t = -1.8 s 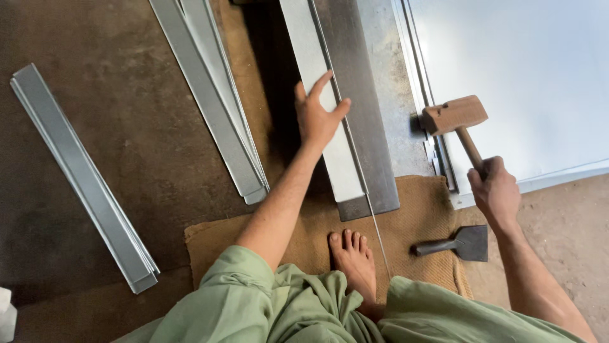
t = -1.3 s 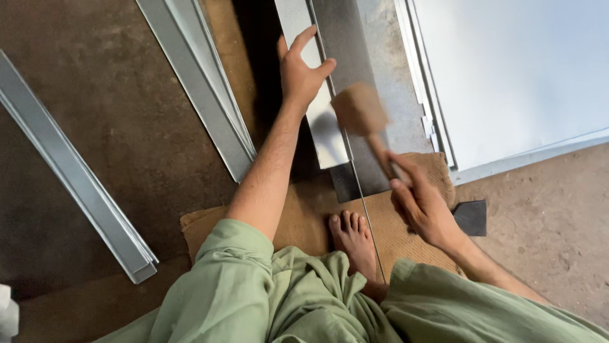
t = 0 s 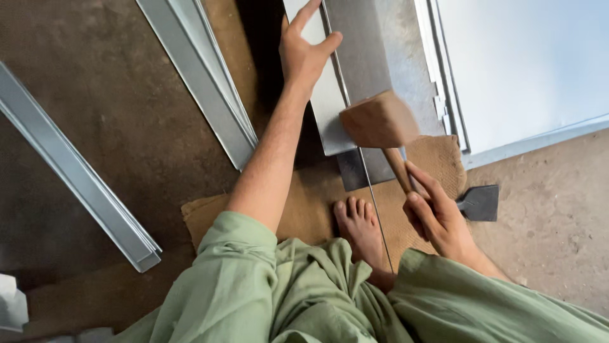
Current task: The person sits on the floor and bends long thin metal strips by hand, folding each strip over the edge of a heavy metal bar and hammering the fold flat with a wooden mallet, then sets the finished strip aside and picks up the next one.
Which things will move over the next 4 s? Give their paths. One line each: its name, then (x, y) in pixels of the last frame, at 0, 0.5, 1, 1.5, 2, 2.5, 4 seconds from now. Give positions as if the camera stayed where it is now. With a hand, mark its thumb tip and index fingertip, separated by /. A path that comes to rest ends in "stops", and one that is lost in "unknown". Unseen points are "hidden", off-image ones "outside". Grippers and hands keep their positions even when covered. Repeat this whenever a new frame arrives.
long folded metal strip: (321, 76) (322, 82) (322, 75) (325, 67) (333, 110) stops
wooden mallet: (387, 141) (388, 135) (389, 146) (401, 21) outside outside outside
thin metal wire rod: (356, 138) (357, 145) (356, 139) (353, 104) (349, 98) (348, 94) (352, 103)
left hand: (337, 38)/(317, 7) (338, 34)/(313, 12) (344, 46)/(319, 15) (347, 14)/outside (352, 67)/(330, 24) (354, 66)/(331, 23) (365, 124)/(344, 82)
right hand: (418, 203)/(419, 171) (413, 201)/(417, 169) (421, 200)/(421, 169) (421, 100)/(423, 70) outside (377, 24)/outside (391, 84)/(393, 48)

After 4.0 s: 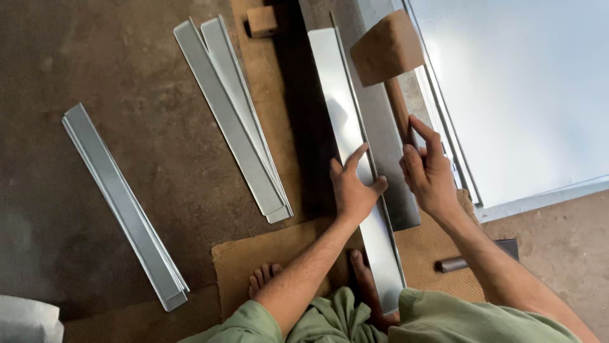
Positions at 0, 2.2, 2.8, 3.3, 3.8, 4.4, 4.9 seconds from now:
long folded metal strip: (357, 167) (335, 92) (338, 99) (341, 99) (352, 102) (361, 118) (362, 114)
wooden mallet: (392, 71) hidden (382, 71) (373, 67) (391, 108) (425, 159) (419, 86)
thin metal wire rod: (371, 162) (344, 75) (363, 125) (367, 135) (377, 143) (383, 160) (385, 153)
left hand: (384, 180)/(364, 144) (364, 165)/(344, 140) (382, 172)/(360, 143) (396, 213)/(354, 173) (401, 206)/(354, 161) (405, 205)/(358, 160) (407, 205)/(360, 159)

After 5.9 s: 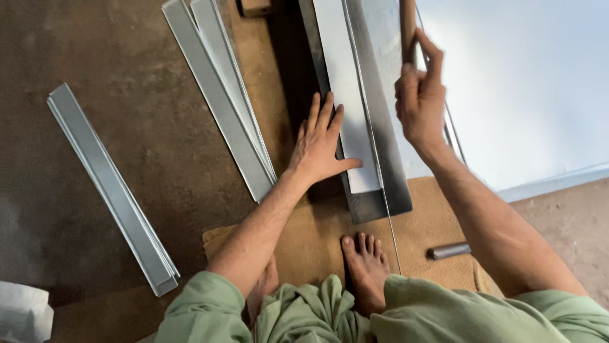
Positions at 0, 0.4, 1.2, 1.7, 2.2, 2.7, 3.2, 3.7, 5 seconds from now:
long folded metal strip: (348, 95) (356, 88) (365, 87) (366, 99) (366, 110) (371, 126) (370, 121) (372, 126) (362, 124)
wooden mallet: (408, 33) (377, 35) (409, 93) (437, 148) (430, 156) (437, 135) (431, 99) (416, 105) (411, 32)
thin metal wire rod: (373, 141) (379, 140) (394, 141) (395, 153) (392, 157) (394, 162) (389, 150) (388, 142) (379, 129)
left hand: (364, 166)/(341, 108) (363, 163)/(344, 93) (373, 159)/(351, 80) (372, 162)/(353, 82) (376, 181)/(355, 103) (382, 210)/(363, 132) (376, 177)/(355, 107) (375, 192)/(362, 131) (347, 92)/(335, 9)
right hand: (403, 71)/(411, 41) (405, 90)/(406, 64) (438, 160)/(439, 134) (448, 220)/(454, 192) (445, 223)/(451, 194) (443, 204)/(449, 176) (438, 181)/(442, 153) (436, 187)/(441, 157) (417, 88)/(420, 61)

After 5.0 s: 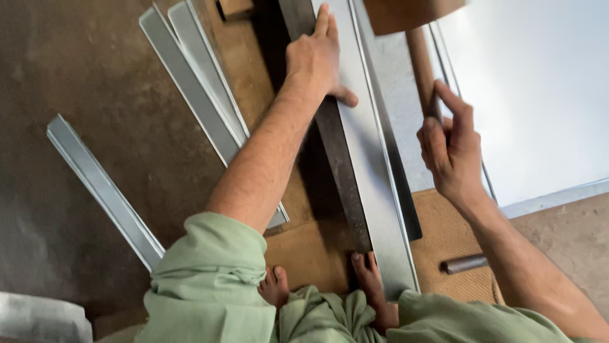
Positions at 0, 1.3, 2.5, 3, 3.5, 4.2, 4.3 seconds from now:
long folded metal strip: (365, 143) (367, 152) (315, 125) (357, 144) (362, 138) (357, 137) (354, 128)
wooden mallet: (417, 38) (403, 52) (508, 153) stops
wide-blade steel chisel: (466, 264) (466, 264) (466, 264) (503, 300) outside (439, 213) (438, 197)
thin metal wire rod: (384, 148) (386, 155) (354, 151) (370, 170) (371, 170) (370, 179) (373, 178)
left hand: (346, 110)/(325, 12) (350, 108)/(324, 14) (306, 108)/(263, 86) (350, 127)/(323, 95) (357, 108)/(340, 80) (345, 106)/(329, 70) (339, 98)/(323, 63)
right hand: (425, 116)/(428, 82) (423, 125)/(423, 92) (458, 290)/(456, 263) (453, 265)/(463, 252) (510, 250)/(500, 252) (461, 138)/(417, 146) (451, 124)/(413, 134)

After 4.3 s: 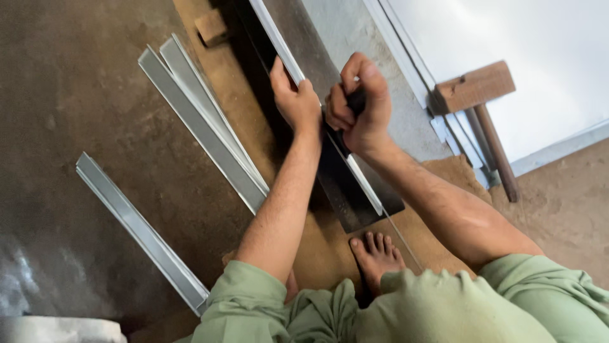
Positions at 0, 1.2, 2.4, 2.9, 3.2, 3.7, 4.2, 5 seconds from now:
long folded metal strip: (322, 110) (313, 113) (315, 139) (336, 149) (335, 151) (327, 137) (340, 147) (333, 144)
wide-blade steel chisel: (344, 124) (360, 154) (353, 170) (339, 120) (334, 114) (364, 129) (382, 143) (306, 73)
thin metal wire rod: (348, 152) (333, 144) (334, 157) (341, 153) (342, 156) (333, 141) (347, 149) (340, 149)
left hand: (302, 84)/(281, 56) (288, 68)/(270, 47) (286, 89)/(254, 72) (297, 95)/(275, 72) (291, 89)/(270, 65) (285, 79)/(264, 54) (307, 99)/(281, 75) (278, 69)/(254, 44)
right hand: (368, 71)/(351, 93) (411, 141)/(387, 152) (408, 167)/(386, 172) (381, 90)/(356, 111) (359, 83)/(344, 101) (395, 132)/(373, 146) (437, 164)/(405, 172) (353, 64)/(337, 89)

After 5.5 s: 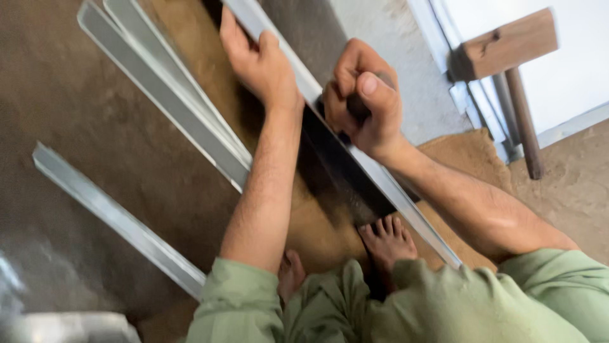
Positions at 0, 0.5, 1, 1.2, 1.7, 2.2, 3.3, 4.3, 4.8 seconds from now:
long folded metal strip: (344, 138) (347, 127) (348, 120) (350, 120) (333, 107) (327, 93) (326, 90) (331, 99) (339, 111)
wide-blade steel chisel: (346, 114) (404, 178) (329, 74) (329, 68) (282, 38) outside outside outside (330, 51)
thin metal wire rod: (352, 141) (354, 130) (355, 119) (358, 119) (341, 105) (332, 92) (330, 87) (336, 98) (344, 111)
left hand: (268, 30)/outside (274, 23)/outside (270, 6)/outside outside outside outside outside outside (276, 13)/outside
right hand: (393, 78)/(363, 98) (466, 170)/(424, 167) (375, 18)/(351, 43) (354, 22)/(334, 41) outside/(308, 24) outside outside outside (383, 2)/(341, 42)

